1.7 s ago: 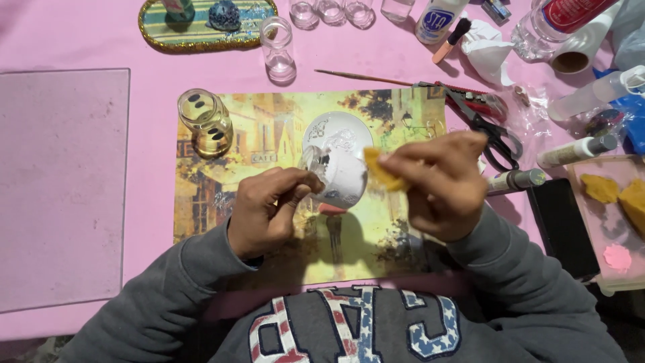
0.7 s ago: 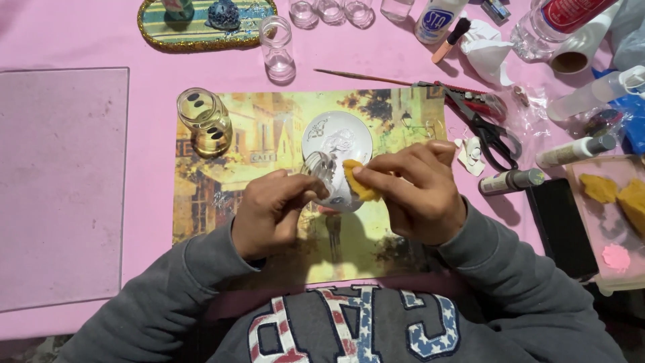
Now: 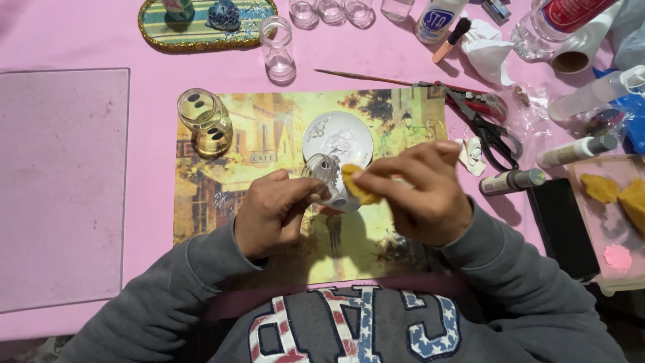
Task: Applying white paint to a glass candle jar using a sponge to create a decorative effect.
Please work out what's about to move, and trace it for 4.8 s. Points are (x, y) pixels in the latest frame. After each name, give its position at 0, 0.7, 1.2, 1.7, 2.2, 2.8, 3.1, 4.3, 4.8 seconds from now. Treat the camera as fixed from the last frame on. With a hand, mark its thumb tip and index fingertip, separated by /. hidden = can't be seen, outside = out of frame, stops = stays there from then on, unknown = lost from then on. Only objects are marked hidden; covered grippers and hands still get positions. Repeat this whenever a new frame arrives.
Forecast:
white-painted glass jar: (333, 184) (334, 182) (341, 191) (337, 198) (337, 198) (332, 196) (330, 194) (342, 202) (344, 210)
yellow sponge piece: (358, 184) (368, 179) (384, 160) (363, 187) (363, 185) (357, 190) (354, 191) (361, 184) (360, 190)
left hand: (310, 194)/(324, 191) (306, 195)/(321, 191) (286, 221)/(323, 194) (313, 202)/(328, 213) (317, 202)/(319, 213) (317, 201)/(326, 205) (318, 201)/(325, 206) (326, 217)/(334, 211) (327, 220)/(334, 221)
right hand: (369, 177)/(361, 173) (387, 175)/(372, 171) (406, 170)/(378, 151) (380, 178)/(357, 181) (375, 183)/(363, 173) (374, 191)/(360, 184) (365, 198)/(357, 191) (368, 176)/(363, 177) (380, 177)/(358, 183)

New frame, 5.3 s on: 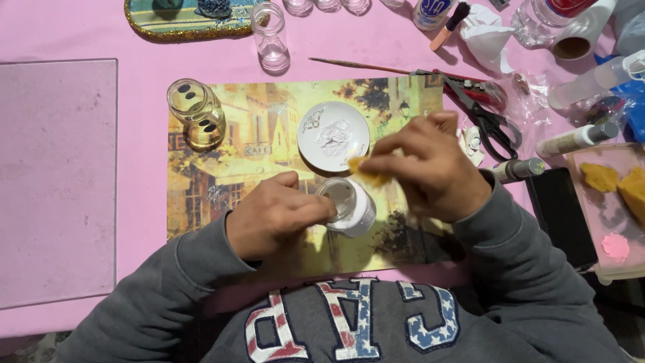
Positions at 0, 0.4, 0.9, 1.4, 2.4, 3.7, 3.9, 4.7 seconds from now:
white-painted glass jar: (346, 206) (330, 153) (336, 143) (325, 135) (331, 139) stops
yellow sponge piece: (367, 171) (382, 134) (378, 145) (363, 153) (364, 160) (367, 155) (364, 154) (354, 160)
left hand: (321, 212)/(327, 216) (295, 161)/(310, 163) (310, 163)/(322, 165) (330, 182)/(332, 157) (299, 217)/(325, 134) (291, 225)/(325, 135) (298, 225)/(327, 137) (302, 233)/(326, 140)
right hand: (382, 166)/(365, 159) (383, 140)/(374, 125) (367, 152)/(361, 139) (363, 157)/(351, 148) (387, 167)/(367, 152) (390, 184)/(377, 147) (386, 176)/(366, 145) (365, 162)/(353, 151)

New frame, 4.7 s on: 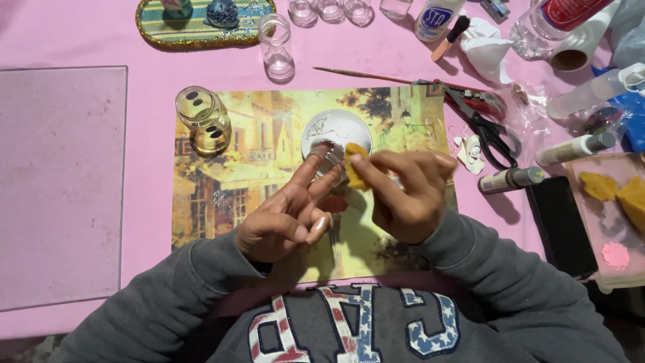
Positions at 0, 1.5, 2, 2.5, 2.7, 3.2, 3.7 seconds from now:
white-painted glass jar: (334, 148) (335, 155) (335, 158) (336, 160) (338, 162) (338, 174) (344, 191)
yellow sponge piece: (357, 165) (365, 160) (357, 161) (352, 163) (349, 164) (374, 165) (363, 175)
left hand: (305, 238)/(329, 146) (322, 241)/(333, 153) (319, 237)/(338, 164) (327, 236)/(349, 167) (328, 241)/(348, 184) (319, 238)/(339, 182) (331, 236)/(335, 210)
right hand: (368, 168)/(356, 157) (390, 172)/(352, 165) (377, 169)/(347, 167) (361, 176)/(345, 169) (363, 178)/(344, 173) (390, 163)/(361, 160) (391, 174)/(364, 171)

